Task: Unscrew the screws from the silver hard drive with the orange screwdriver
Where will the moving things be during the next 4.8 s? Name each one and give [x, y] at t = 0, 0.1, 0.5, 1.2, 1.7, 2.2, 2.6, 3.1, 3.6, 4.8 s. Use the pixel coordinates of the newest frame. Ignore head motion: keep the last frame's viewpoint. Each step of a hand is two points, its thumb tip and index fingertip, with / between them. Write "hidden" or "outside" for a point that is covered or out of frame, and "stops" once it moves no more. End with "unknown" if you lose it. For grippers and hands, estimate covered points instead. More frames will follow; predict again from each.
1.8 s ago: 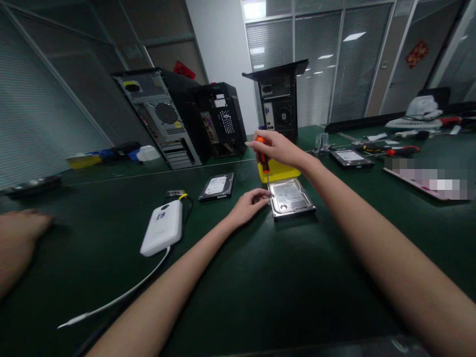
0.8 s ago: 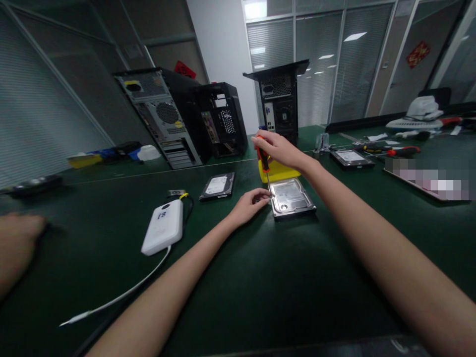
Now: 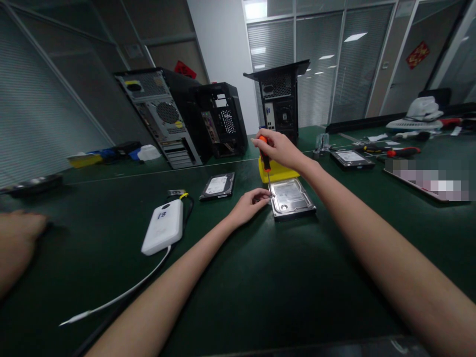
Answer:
right hand: [253, 141]/[257, 148] [253, 140]/[257, 148] [255, 137]/[255, 148] [253, 138]/[255, 148] [252, 143]/[256, 148] [254, 142]/[256, 149] [252, 142]/[256, 151] [246, 148]/[254, 152] [246, 147]/[255, 151] [247, 142]/[256, 151]

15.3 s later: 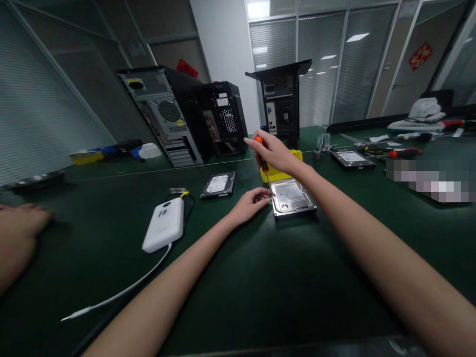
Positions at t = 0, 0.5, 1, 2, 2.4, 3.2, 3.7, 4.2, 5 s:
right hand: [246, 141]/[253, 148] [250, 139]/[255, 148] [245, 144]/[253, 149] [246, 144]/[254, 148] [246, 143]/[256, 148] [247, 141]/[256, 148] [249, 139]/[257, 147] [256, 135]/[257, 146] [255, 140]/[253, 142]

